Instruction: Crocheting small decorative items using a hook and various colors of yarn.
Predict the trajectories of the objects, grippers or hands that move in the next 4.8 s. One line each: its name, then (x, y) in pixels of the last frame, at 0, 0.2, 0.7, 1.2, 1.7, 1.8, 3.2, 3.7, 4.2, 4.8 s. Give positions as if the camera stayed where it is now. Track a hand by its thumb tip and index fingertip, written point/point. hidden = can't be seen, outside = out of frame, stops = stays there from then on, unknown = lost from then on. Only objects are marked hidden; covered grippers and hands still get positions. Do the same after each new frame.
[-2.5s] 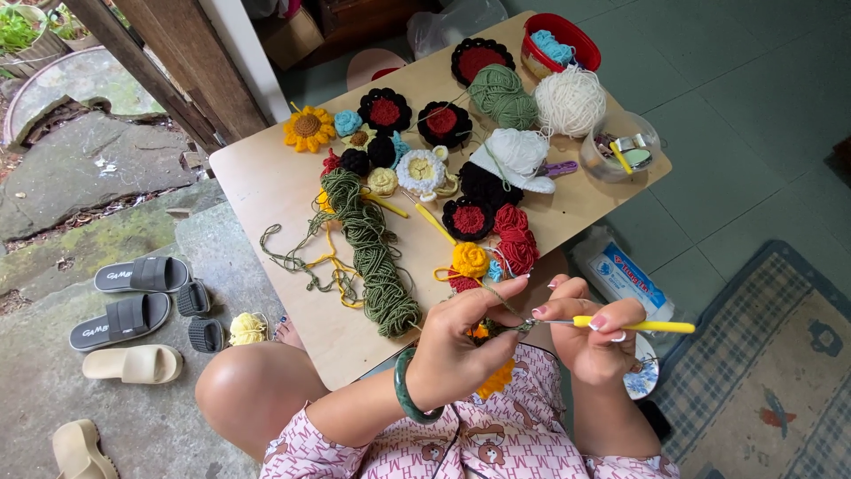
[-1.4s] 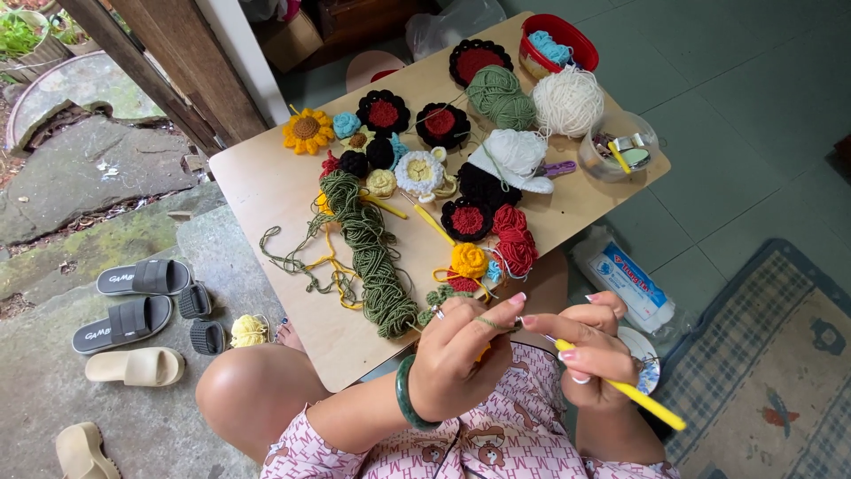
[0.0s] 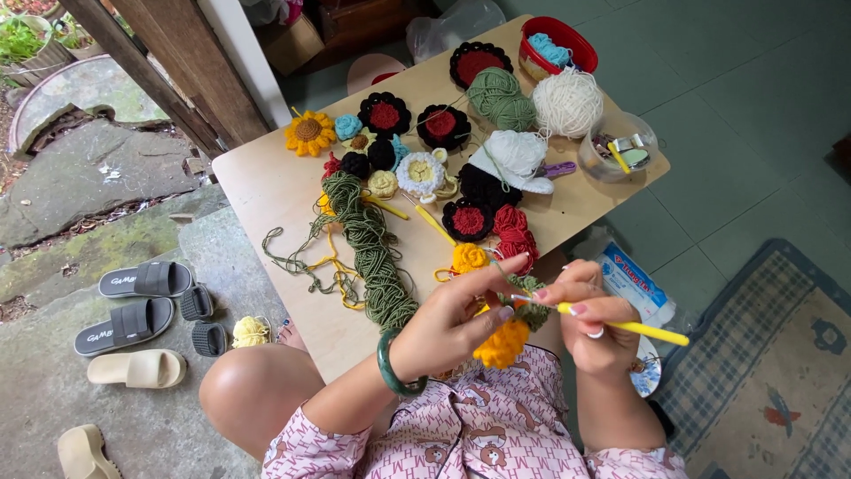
yellow-handled crochet hook: (605, 319) (603, 301) (602, 252) (587, 236) (573, 215) (567, 208) (587, 268) (558, 293) (569, 292) (575, 275)
orange and green crochet flower piece: (508, 330) (493, 299) (487, 330) (458, 339) (483, 290) (476, 289) (479, 301) (485, 335) (477, 327) (493, 320)
left hand: (506, 313)/(523, 253) (503, 306)/(501, 226) (499, 300)/(495, 210) (499, 299)/(514, 227) (483, 290)/(487, 209) (469, 283)/(480, 212) (502, 286)/(456, 187) (505, 296)/(461, 191) (493, 302)/(480, 215) (477, 297)/(485, 281)
right hand: (589, 328)/(569, 322) (578, 303)/(559, 304) (597, 257)/(579, 251) (604, 235)/(590, 235) (600, 206)/(582, 207) (585, 208)/(566, 208) (562, 270)/(545, 260) (544, 299)/(525, 293) (562, 298)/(550, 299) (578, 280)/(560, 275)

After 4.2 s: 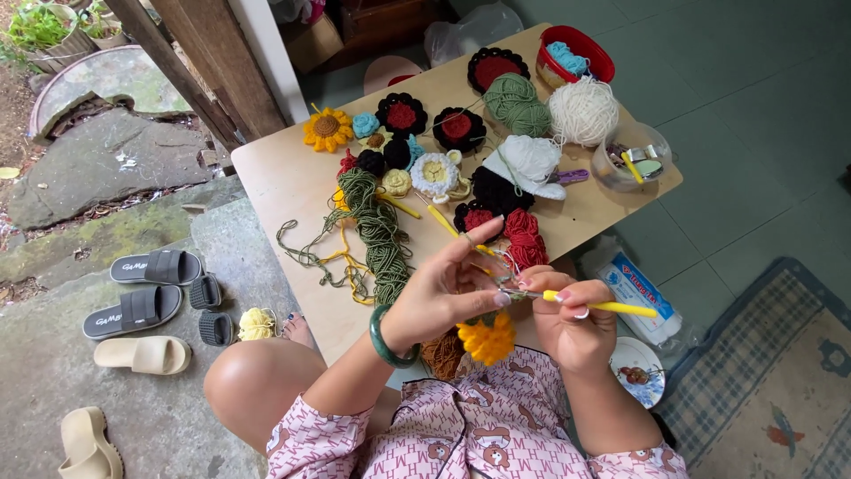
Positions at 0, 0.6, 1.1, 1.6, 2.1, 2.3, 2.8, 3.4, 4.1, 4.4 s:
yellow-handled crochet hook: (582, 302) (588, 285) (581, 283) (574, 281) (579, 287) (582, 299) (578, 311) (581, 318) (605, 319) (607, 320)
orange and green crochet flower piece: (488, 331) (505, 325) (493, 309) (487, 327) (482, 329) (490, 319) (484, 301) (491, 334) (491, 338) (499, 332)
left hand: (505, 307)/(496, 221) (490, 301)/(498, 285) (500, 291)/(514, 245) (512, 293)/(520, 239) (518, 308)/(512, 243) (522, 303)/(507, 256) (519, 301)/(502, 233) (521, 318)/(511, 239) (520, 318)/(514, 241) (519, 325)/(513, 245)
right hand: (575, 308)/(562, 307) (591, 290)/(573, 285) (580, 287)/(568, 281) (583, 284)/(565, 279) (585, 293)/(567, 291) (576, 305)/(557, 300) (565, 313)/(548, 311) (570, 318)/(548, 317) (608, 325)/(587, 317) (608, 328)/(589, 319)

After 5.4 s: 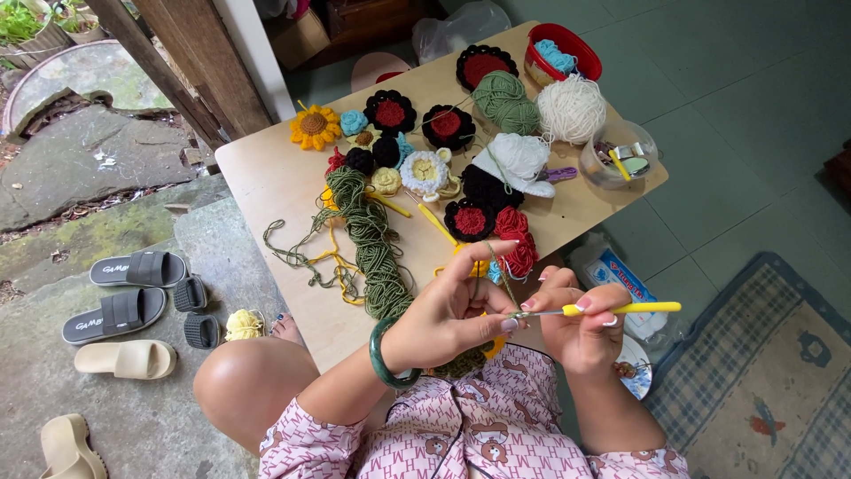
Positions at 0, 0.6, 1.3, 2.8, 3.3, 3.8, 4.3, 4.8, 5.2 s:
yellow-handled crochet hook: (597, 309) (590, 368) (575, 373) (594, 363) (587, 350) (550, 357) (594, 358) (609, 352) (615, 346)
orange and green crochet flower piece: (476, 353) (480, 333) (479, 339) (489, 347) (503, 364) (486, 327) (480, 376) (483, 358) (487, 357)
left hand: (514, 327)/(514, 240) (504, 324)/(505, 246) (511, 329)/(512, 258) (503, 320)/(515, 267) (513, 332)/(526, 292) (515, 331)/(531, 285) (513, 337)/(536, 285) (506, 332)/(531, 296) (511, 337)/(535, 297)
right hand: (610, 320)/(588, 313) (562, 376)/(555, 354) (546, 351)/(558, 354) (581, 363)/(576, 363) (575, 354)/(566, 350) (523, 326)/(522, 339) (578, 365)/(571, 370) (589, 360)/(593, 365) (602, 349)/(598, 351)

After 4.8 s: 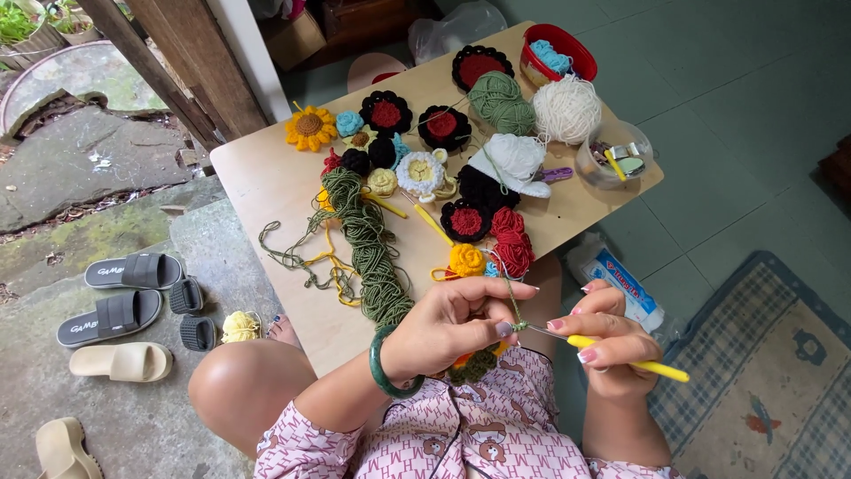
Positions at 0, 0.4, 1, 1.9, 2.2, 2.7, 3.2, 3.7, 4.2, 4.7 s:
yellow-handled crochet hook: (605, 351) (610, 344) (609, 328) (576, 340) (578, 335) (569, 335) (574, 337) (590, 347) (612, 345) (591, 374)
orange and green crochet flower piece: (479, 358) (482, 357) (476, 366) (493, 341) (493, 340) (484, 334) (502, 339) (493, 367) (465, 358) (474, 341)
left hand: (502, 331)/(527, 295) (507, 336)/(530, 297) (510, 339)/(533, 302) (530, 339)/(532, 285) (527, 332)/(529, 272) (528, 327)/(524, 268) (525, 326)/(525, 272) (528, 336)/(532, 285) (518, 328)/(525, 286) (510, 328)/(522, 298)
right hand: (585, 359)/(589, 364) (597, 348)/(593, 350) (615, 339)/(603, 333) (562, 347)/(542, 338) (556, 342)/(541, 331) (545, 346)/(530, 331) (550, 347)/(534, 330) (575, 356)/(560, 344) (601, 365)/(580, 345) (565, 361)/(567, 364)

